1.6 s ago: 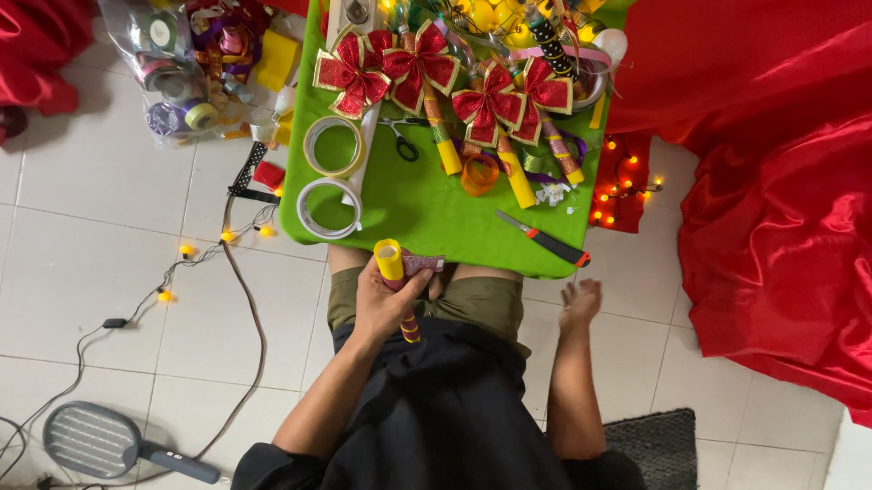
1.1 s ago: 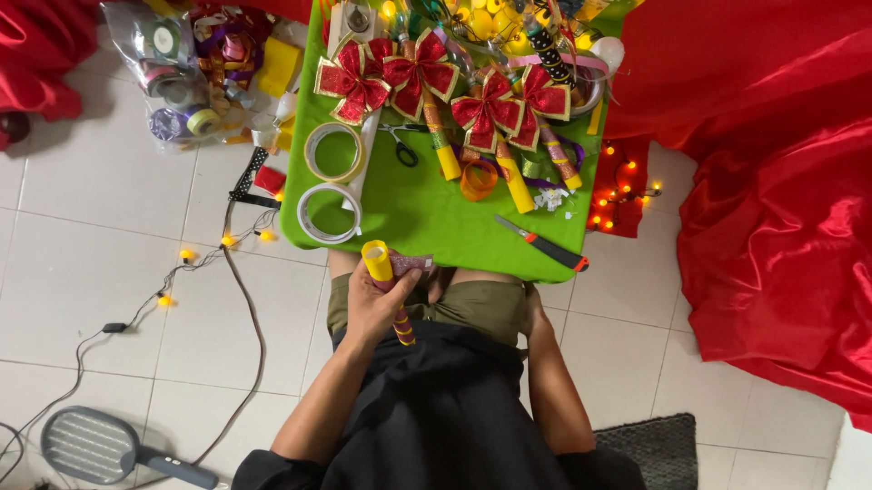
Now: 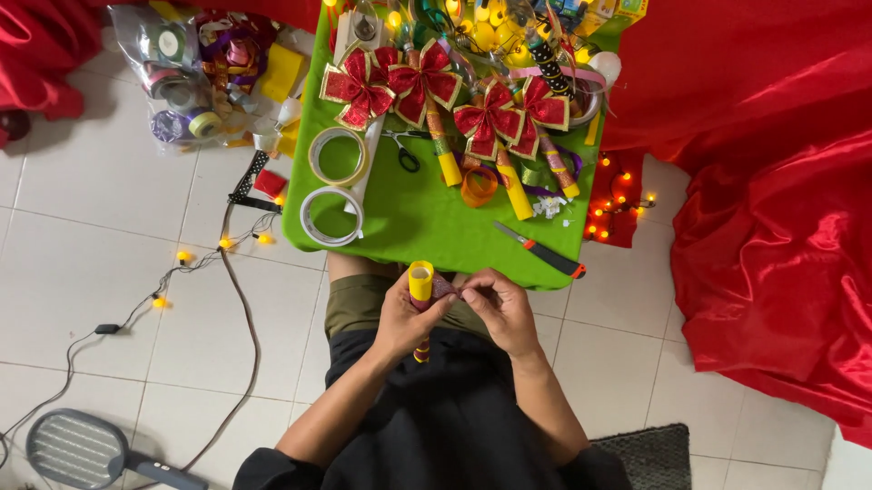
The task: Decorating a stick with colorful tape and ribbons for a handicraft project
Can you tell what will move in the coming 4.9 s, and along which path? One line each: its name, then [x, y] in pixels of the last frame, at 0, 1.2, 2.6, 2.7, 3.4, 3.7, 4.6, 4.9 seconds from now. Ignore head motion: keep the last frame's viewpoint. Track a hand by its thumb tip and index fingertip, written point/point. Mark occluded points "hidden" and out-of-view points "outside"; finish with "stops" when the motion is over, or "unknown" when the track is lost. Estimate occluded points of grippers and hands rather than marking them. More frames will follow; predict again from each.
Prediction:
yellow tube wrapped in pink ribbon: [421, 310] [428, 309] [429, 335] [429, 334] [428, 315] [429, 315] [442, 323] [440, 320]
left hand: [458, 300]/[446, 288] [473, 303]/[459, 288] [466, 328]/[456, 313] [470, 328]/[459, 312] [470, 329]/[453, 316] [466, 326]/[452, 314] [466, 324]/[462, 308] [466, 327]/[459, 309]
right hand: [465, 295]/[463, 294] [476, 288]/[473, 291] [479, 319]/[475, 312] [479, 320]/[475, 314] [479, 320]/[477, 318] [480, 319]/[474, 316] stops

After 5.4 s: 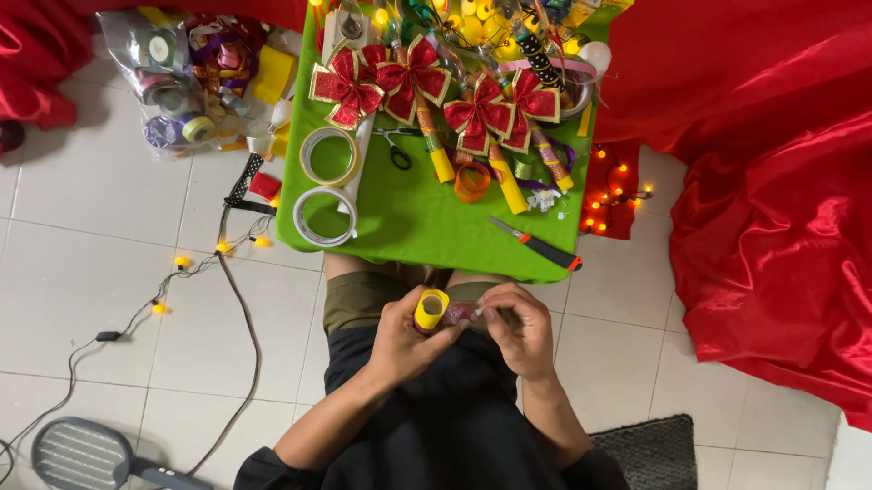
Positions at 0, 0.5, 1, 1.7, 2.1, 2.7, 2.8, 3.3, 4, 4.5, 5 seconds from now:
yellow tube wrapped in pink ribbon: [429, 314] [406, 305] [393, 289] [395, 297] [406, 290] [434, 300] [435, 303] [437, 311] [434, 322] stops
left hand: [461, 330]/[448, 312] [451, 319]/[438, 301] [448, 278]/[429, 267] [434, 280]/[416, 271] [410, 254]/[401, 245] [389, 277]/[413, 258] [392, 282]/[415, 264] [378, 281]/[413, 261] [389, 300]/[418, 283] [384, 291]/[415, 289] [367, 286]/[418, 268]
right hand: [485, 308]/[480, 315] [572, 217]/[572, 214] [563, 295]/[557, 296] [450, 328]/[459, 321] [417, 326]/[416, 298] [464, 319]/[449, 308] [468, 321]/[452, 311] [471, 327]/[441, 322] [469, 329]/[436, 338] [458, 336]/[436, 329] [457, 339]/[432, 330]

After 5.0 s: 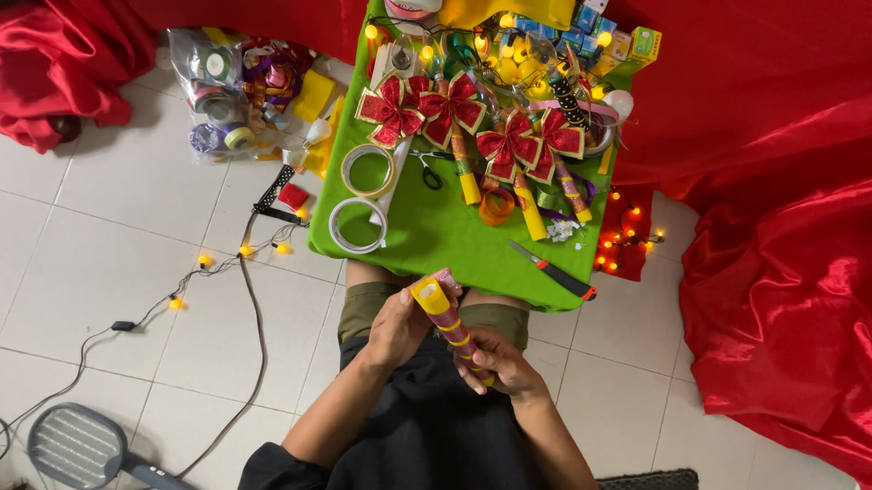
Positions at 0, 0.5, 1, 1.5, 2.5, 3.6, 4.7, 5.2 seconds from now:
yellow tube wrapped in pink ribbon: [455, 332] [453, 338] [452, 344] [454, 350] [457, 277] [471, 245] [482, 241] [510, 250]
left hand: [402, 292]/[449, 280] [407, 295]/[447, 294] [417, 331]/[448, 307] [423, 339]/[448, 323] [436, 260]/[445, 230] [420, 221]/[425, 205] [436, 224]/[438, 209] [461, 270]/[461, 243]
right hand: [477, 353]/[453, 344] [475, 358]/[454, 348] [481, 361]/[455, 353] [485, 366]/[454, 371] [473, 314]/[474, 296] [519, 267]/[511, 251] [530, 264]/[527, 244] [558, 252]/[554, 237]

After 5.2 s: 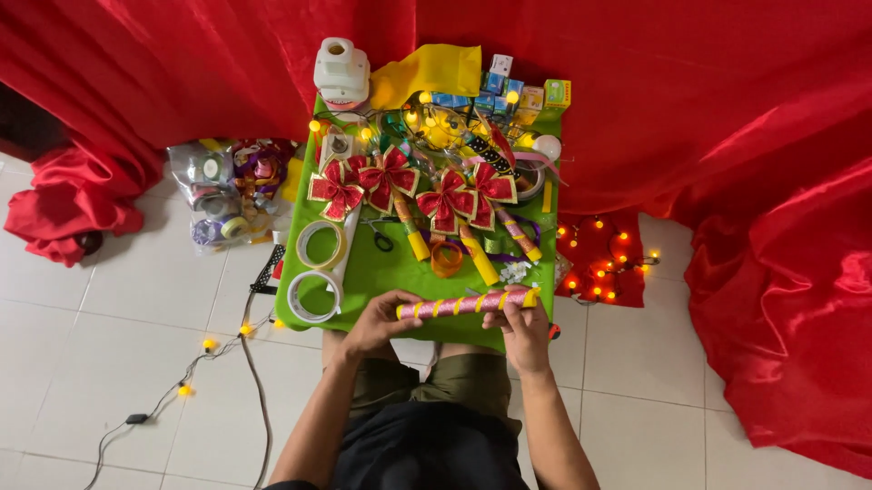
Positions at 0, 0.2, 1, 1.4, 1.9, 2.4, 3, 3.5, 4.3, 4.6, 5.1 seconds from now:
yellow tube wrapped in pink ribbon: [467, 305] [462, 316] [414, 303] [429, 308] [440, 316] [398, 279] [391, 267] stops
small white and green bulb socket: hidden hidden hidden hidden hidden hidden hidden hidden [428, 155] [427, 152] [438, 181]
left hand: [423, 328]/[423, 302] [433, 359]/[440, 326] [413, 355]/[419, 354] [418, 359]/[432, 355] [425, 366]/[433, 362] [408, 322]/[408, 317] [410, 306]/[409, 301] stops
right hand: [510, 304]/[508, 289] [484, 303]/[485, 286] [405, 408]/[394, 404] [408, 422]/[393, 416] [408, 428]/[393, 423] [442, 358]/[437, 354] [439, 193]/[446, 175] [443, 184]/[431, 181] [451, 172]/[439, 163] [452, 176]/[438, 169] [439, 191]/[439, 173]

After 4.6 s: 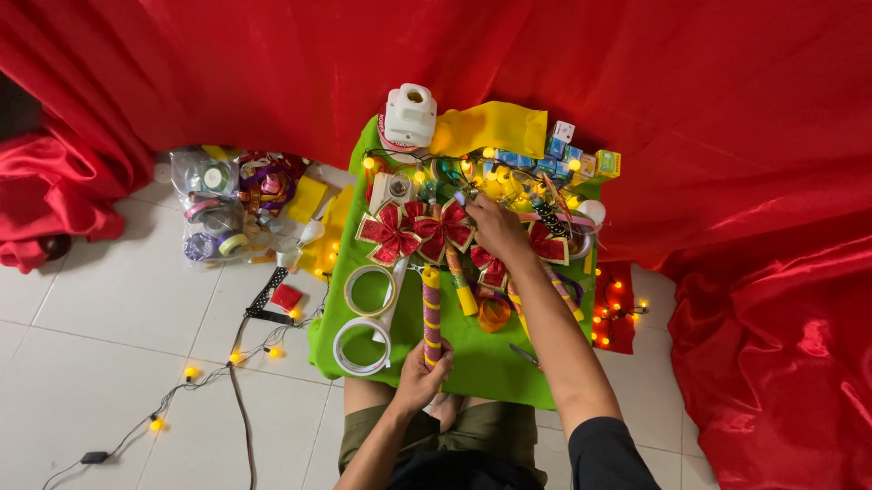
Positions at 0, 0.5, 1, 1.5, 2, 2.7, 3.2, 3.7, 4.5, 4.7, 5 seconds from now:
yellow tube wrapped in pink ribbon: [432, 317] [429, 313] [429, 307] [488, 360] [488, 359] [492, 368] [490, 367] stops
small white and green bulb socket: [462, 197] [487, 235] [554, 324] [586, 346] [581, 336] [555, 361] [554, 364] [582, 351] [574, 340] [560, 336] [546, 345]
left hand: [449, 360]/[451, 352] [446, 358]/[448, 349] [443, 350]/[445, 344] [468, 390]/[463, 386] stops
right hand: [487, 223]/[472, 214] [487, 245]/[490, 229] [571, 326]/[548, 311] [604, 343]/[582, 340] [595, 324]/[572, 328] [527, 366]/[532, 342] [527, 360]/[532, 349] [593, 355]/[563, 340] [576, 348]/[572, 332] [559, 347]/[559, 330] [545, 354]/[548, 339]

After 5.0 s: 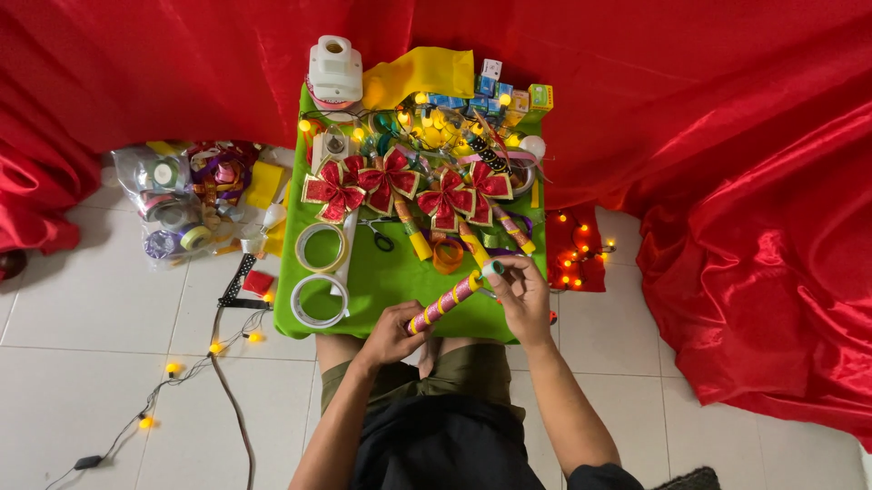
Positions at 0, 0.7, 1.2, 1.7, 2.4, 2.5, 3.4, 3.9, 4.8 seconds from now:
yellow tube wrapped in pink ribbon: [446, 301] [459, 312] [477, 299] [465, 311] stops
small white and green bulb socket: [492, 269] [501, 283] [499, 284] [469, 297] [474, 296] [477, 297] [479, 308] [477, 304] [482, 301]
left hand: [432, 334]/[428, 330] [445, 329]/[448, 319] [463, 322]/[449, 282] [472, 322]/[459, 300] [472, 315]/[463, 300] [474, 316]/[463, 301] [473, 312]/[468, 305] [479, 311]/[469, 297] [461, 324]/[453, 281]
right hand: [491, 277]/[494, 265] [489, 312]/[506, 276] [476, 312]/[510, 278] [458, 324]/[488, 289] [469, 307]/[470, 283] [472, 308]/[473, 285] [478, 314]/[479, 298] [478, 311]/[476, 295] [465, 312]/[482, 291]

